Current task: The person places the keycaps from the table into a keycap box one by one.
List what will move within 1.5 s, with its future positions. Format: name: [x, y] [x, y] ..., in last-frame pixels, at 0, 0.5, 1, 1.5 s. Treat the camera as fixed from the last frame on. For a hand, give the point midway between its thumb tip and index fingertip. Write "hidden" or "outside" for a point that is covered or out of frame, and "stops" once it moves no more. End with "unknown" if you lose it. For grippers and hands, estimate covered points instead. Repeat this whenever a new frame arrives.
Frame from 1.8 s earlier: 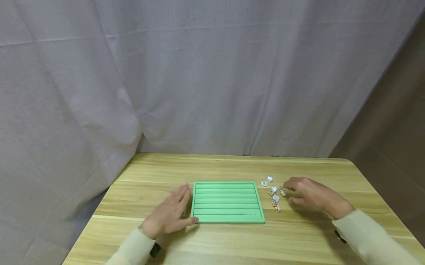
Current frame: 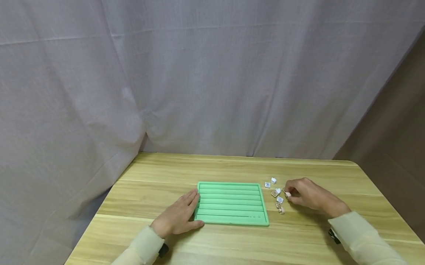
pink keycap: [288, 194] [285, 191] [278, 186] [264, 181]
right hand: [293, 195] [291, 191] [284, 188] [270, 181]

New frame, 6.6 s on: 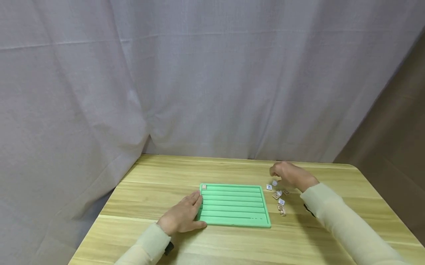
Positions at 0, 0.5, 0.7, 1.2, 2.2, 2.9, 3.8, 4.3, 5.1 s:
white and blue keycap: [274, 183] [274, 183] [274, 183] [274, 183] [275, 183] [275, 181] [260, 180] [251, 180] [229, 183]
right hand: [283, 182] [281, 185] [280, 186] [280, 186] [282, 185] [280, 184] [265, 183] [258, 183] [236, 184]

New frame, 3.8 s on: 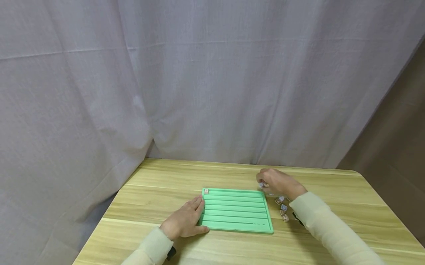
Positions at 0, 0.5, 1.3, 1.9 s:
white and blue keycap: [262, 185] [253, 185] [231, 187] [216, 188]
right hand: [268, 187] [260, 187] [238, 188] [223, 189]

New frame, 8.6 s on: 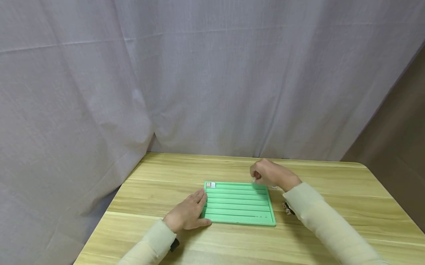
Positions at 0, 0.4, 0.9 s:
pink keycap: [254, 180] [245, 178] [233, 178]
right hand: [263, 180] [253, 179] [241, 179]

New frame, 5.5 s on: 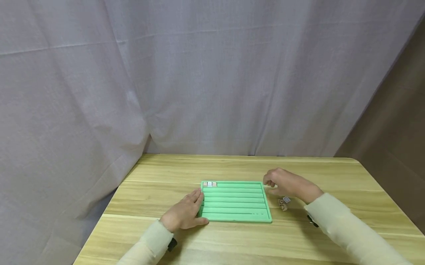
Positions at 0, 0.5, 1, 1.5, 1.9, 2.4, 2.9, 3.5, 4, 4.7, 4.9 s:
white and blue keycap: [287, 199] [287, 199] [286, 200] [287, 199] [284, 193] [270, 189] [259, 187] [245, 179] [240, 178] [231, 178] [229, 180]
right hand: [275, 189] [294, 200] [291, 202] [293, 200] [291, 194] [277, 190] [266, 187] [252, 182] [247, 179] [239, 180] [236, 181]

